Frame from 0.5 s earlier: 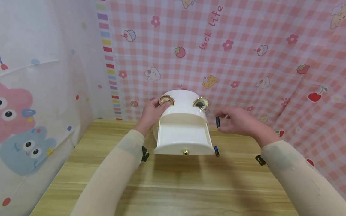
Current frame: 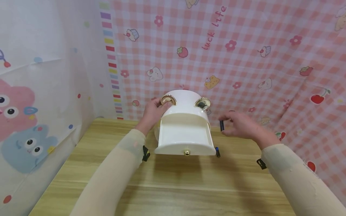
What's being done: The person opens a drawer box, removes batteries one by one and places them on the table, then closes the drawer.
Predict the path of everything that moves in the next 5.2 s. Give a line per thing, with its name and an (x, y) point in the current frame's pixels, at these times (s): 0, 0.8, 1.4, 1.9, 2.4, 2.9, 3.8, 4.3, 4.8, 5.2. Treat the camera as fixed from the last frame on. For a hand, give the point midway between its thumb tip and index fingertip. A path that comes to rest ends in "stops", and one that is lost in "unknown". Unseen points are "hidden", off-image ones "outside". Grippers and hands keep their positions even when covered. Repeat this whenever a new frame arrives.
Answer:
dark blue battery: (222, 125) (225, 134) (223, 144) (222, 149) (221, 151) stops
right hand: (218, 126) (219, 133) (219, 142) (217, 147) (217, 149) (217, 149) (215, 149) (215, 143) (206, 155) (196, 160)

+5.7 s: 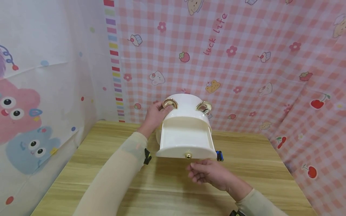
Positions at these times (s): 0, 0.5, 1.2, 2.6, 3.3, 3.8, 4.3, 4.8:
white arched drawer with gold knob: (187, 144) (187, 144) (186, 144) (186, 139) (186, 138) (186, 137) (185, 135) (185, 134)
right hand: (188, 166) (185, 160) (184, 155) (184, 146) (184, 145) (184, 144) (184, 142) (183, 140)

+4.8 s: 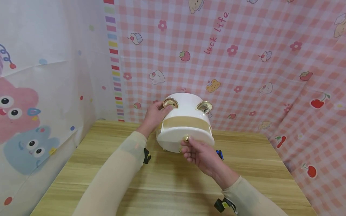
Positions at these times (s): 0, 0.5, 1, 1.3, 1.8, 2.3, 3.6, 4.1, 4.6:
white arched drawer with gold knob: (185, 133) (185, 132) (185, 130) (185, 129) (186, 128) (185, 125) stops
right hand: (184, 140) (184, 138) (183, 136) (184, 135) (183, 133) (183, 131) (183, 127) (183, 130) (180, 143)

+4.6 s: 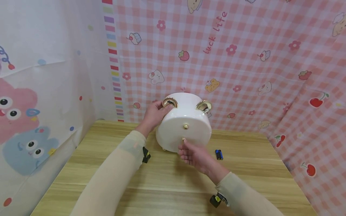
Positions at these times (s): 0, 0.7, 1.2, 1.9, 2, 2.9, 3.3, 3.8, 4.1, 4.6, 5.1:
white rectangular drawer with gold knob: (181, 137) (181, 137) (181, 138) (181, 139) (181, 139) (183, 141) (183, 142) (183, 142) (184, 143) stops
right hand: (180, 143) (181, 138) (180, 139) (180, 141) (180, 141) (180, 144) (180, 146) (180, 149) (181, 150) (181, 152) (182, 154)

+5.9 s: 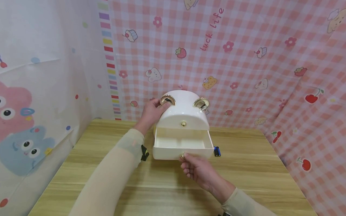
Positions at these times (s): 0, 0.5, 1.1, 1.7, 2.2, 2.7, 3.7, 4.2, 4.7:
white rectangular drawer with gold knob: (183, 145) (183, 145) (184, 147) (184, 148) (184, 148) (178, 152) stops
right hand: (180, 155) (180, 157) (180, 159) (180, 160) (179, 162) (177, 166) (179, 147) (178, 154) (177, 156)

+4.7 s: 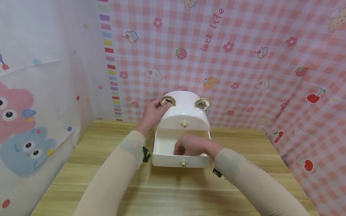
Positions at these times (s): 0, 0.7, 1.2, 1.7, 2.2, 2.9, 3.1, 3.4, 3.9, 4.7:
black and gold battery: hidden (175, 150) (176, 148) (178, 149) (180, 150) (182, 150) (181, 148) (185, 146) (190, 142) (210, 136)
right hand: (177, 156) (176, 149) (172, 149) (177, 150) (181, 152) (180, 151) (180, 149) (182, 147) (188, 143) (206, 137)

